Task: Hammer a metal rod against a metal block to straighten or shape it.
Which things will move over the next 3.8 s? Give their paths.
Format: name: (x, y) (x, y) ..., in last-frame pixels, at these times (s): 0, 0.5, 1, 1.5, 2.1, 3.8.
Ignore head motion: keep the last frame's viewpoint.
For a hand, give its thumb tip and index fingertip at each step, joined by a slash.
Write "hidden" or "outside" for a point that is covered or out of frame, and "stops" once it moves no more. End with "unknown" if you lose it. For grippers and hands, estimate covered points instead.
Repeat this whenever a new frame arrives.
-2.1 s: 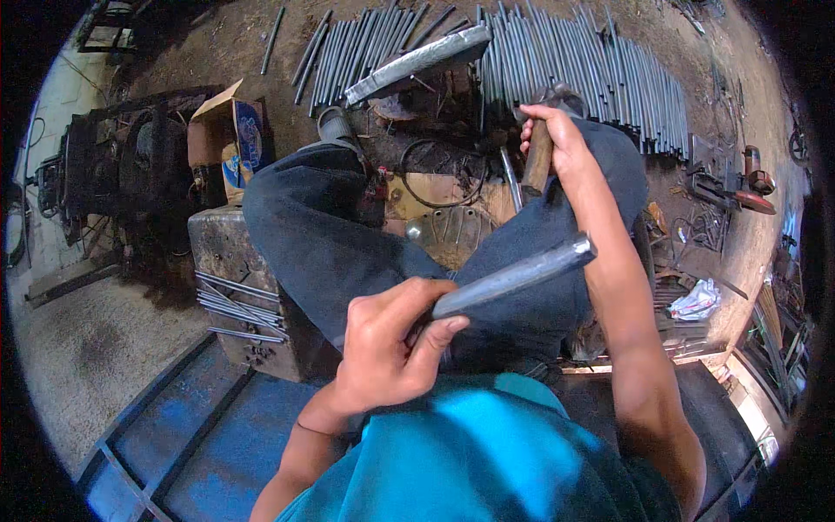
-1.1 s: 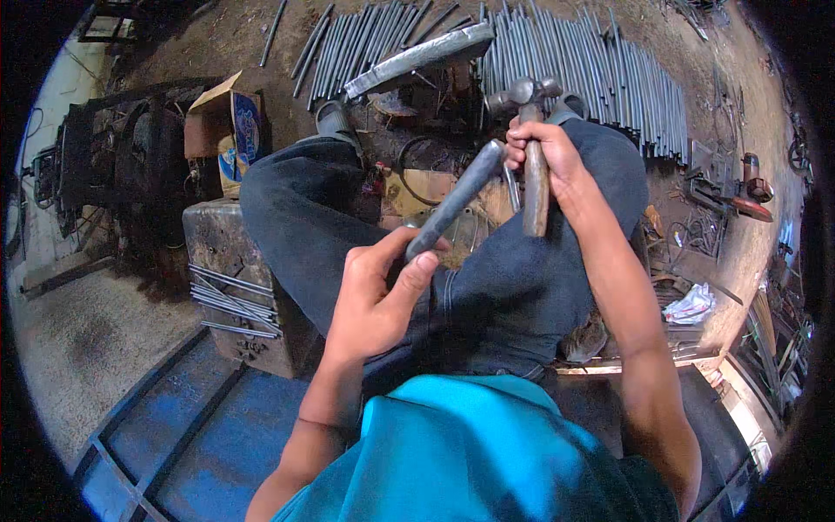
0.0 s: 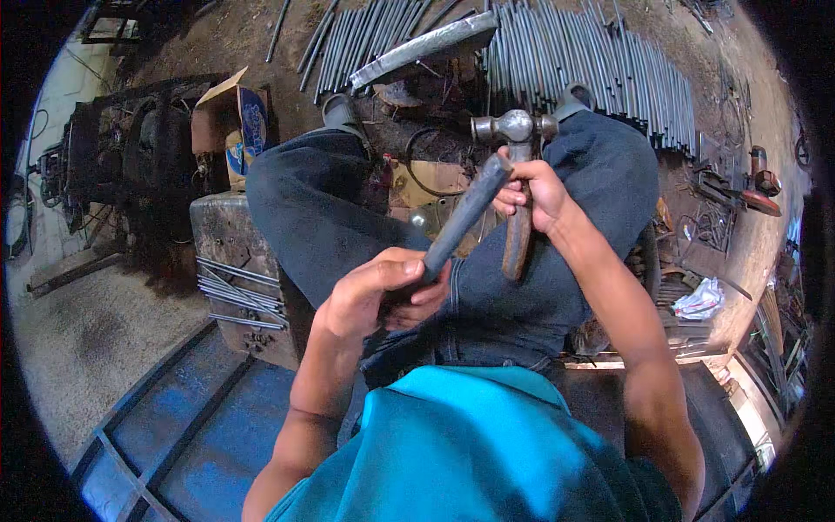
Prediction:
gray metal rod: (431, 264) (423, 253) (380, 155) (397, 114) (400, 118) (409, 107)
ball-peen hammer with wooden handle: (519, 183) (525, 182) (529, 169) (522, 154) (488, 87) (456, 52)
left hand: (417, 262)/(421, 297) (408, 223)/(402, 270) (395, 92)/(401, 110) (425, 75)/(418, 97) (414, 72)/(416, 100) (427, 79)/(420, 102)
right hand: (501, 170)/(513, 168) (506, 167)/(521, 165) (511, 149)/(530, 155) (499, 138)/(519, 145) (461, 66)/(468, 63) (453, 35)/(458, 25)

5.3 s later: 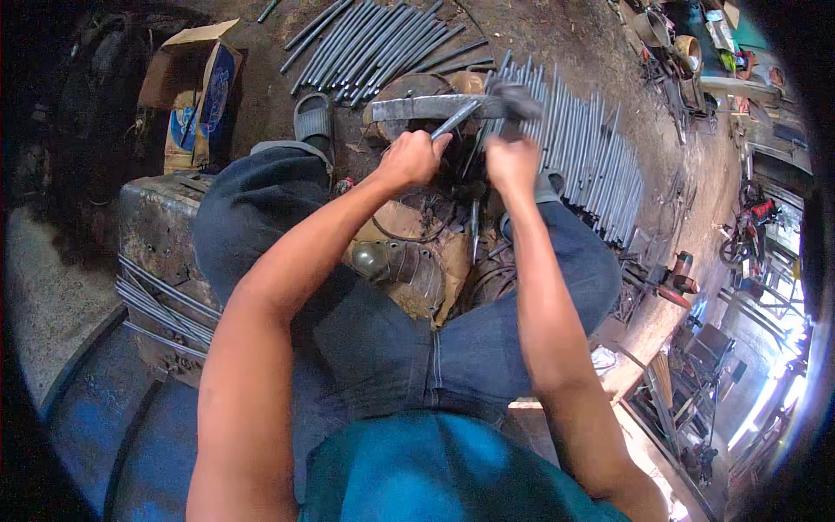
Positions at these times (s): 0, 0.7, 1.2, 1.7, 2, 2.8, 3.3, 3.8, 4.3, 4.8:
gray metal rod: (412, 162) (414, 209) (427, 197) (439, 205) (422, 226) (432, 204) (423, 211) (425, 201) (418, 188) (417, 188)
ball-peen hammer with wooden handle: (510, 134) (546, 115) (558, 121) (523, 112) (596, 79) (558, 95) (573, 82) (482, 120) (550, 146) (668, 138)
left hand: (447, 137)/(423, 152) (449, 149)/(443, 183) (453, 135)/(447, 169) (460, 133)/(458, 167) (437, 154)/(432, 187) (442, 134)/(442, 171) (443, 156)/(442, 198) (442, 140)/(433, 177) (434, 132)/(425, 168) (433, 133)/(424, 169)
right hand: (501, 124)/(505, 127) (524, 117)/(526, 119) (527, 132)/(535, 137) (501, 117)/(509, 128) (559, 76)/(565, 105) (536, 69)/(539, 92) (536, 63)/(539, 80) (472, 146)/(477, 140) (515, 127)/(517, 134) (652, 82)/(638, 106)

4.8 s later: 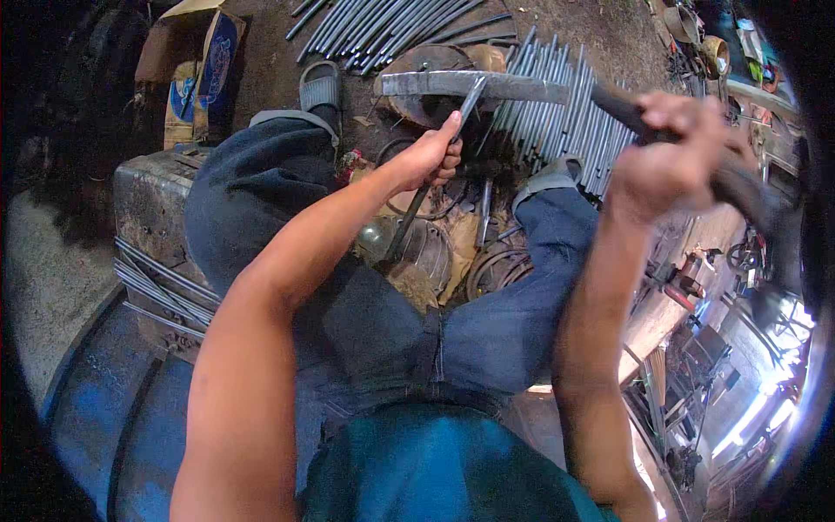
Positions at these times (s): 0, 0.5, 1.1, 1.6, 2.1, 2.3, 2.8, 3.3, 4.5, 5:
gray metal rod: (434, 170) (431, 167) (433, 168) (436, 166) (425, 163) (427, 164) (426, 162) (427, 163) (428, 172) (455, 173)
ball-peen hammer with wooden handle: (718, 170) (709, 133) (644, 139) (522, 120) (521, 101) (686, 90) (726, 129) (700, 144) (574, 105) (778, 254)
left hand: (456, 112)/(444, 151) (456, 110)/(442, 148) (459, 112)/(446, 150) (468, 113)/(454, 152) (452, 107)/(444, 148) (457, 109)/(447, 148) (458, 109)/(445, 147) (459, 109)/(446, 149) (469, 122)/(451, 162) (508, 145)/(472, 180)
right hand: (710, 105)/(691, 126) (657, 88)/(666, 100) (590, 93)/(598, 100) (510, 139)/(523, 137) (493, 127)/(505, 129) (625, 51)/(631, 70) (660, 54)/(659, 54) (662, 75)/(653, 82) (551, 122)/(554, 123) (761, 195)/(765, 209)

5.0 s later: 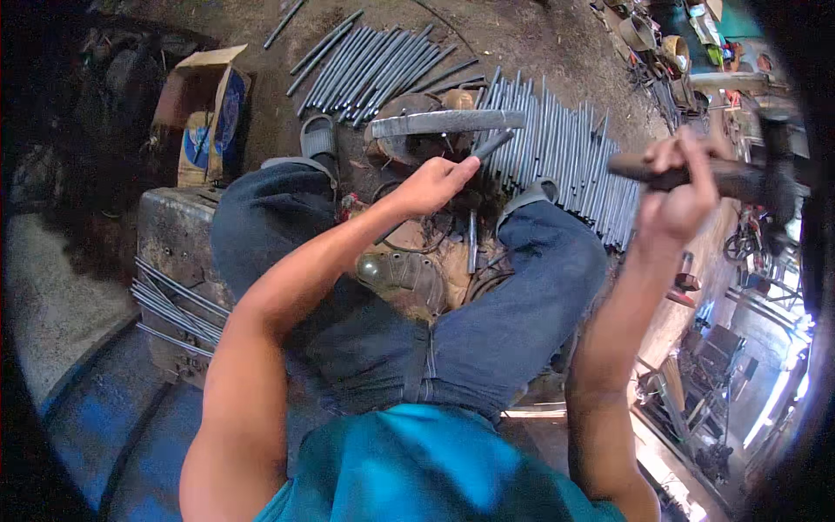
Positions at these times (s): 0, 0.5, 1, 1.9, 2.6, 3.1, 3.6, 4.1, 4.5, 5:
gray metal rod: (434, 191) (479, 268) (502, 312) (523, 337) (513, 331) (500, 327) (501, 323) (498, 319) (487, 319) (470, 296)
ball-peen hammer with wooden handle: (718, 176) (506, 229) (482, 237) (471, 228) stops
left hand: (474, 161)/(450, 196) (518, 251)/(492, 270) (547, 296)/(517, 302) (536, 279)/(526, 327) (509, 287)/(523, 319) (504, 251)/(493, 311) (526, 263)/(503, 313) (519, 261)/(520, 288) (507, 229)/(486, 298) (497, 218)/(487, 266)
right hand: (683, 134)/(693, 144) (487, 228)/(492, 231) (481, 252)/(478, 241) (488, 248)/(485, 240) stops

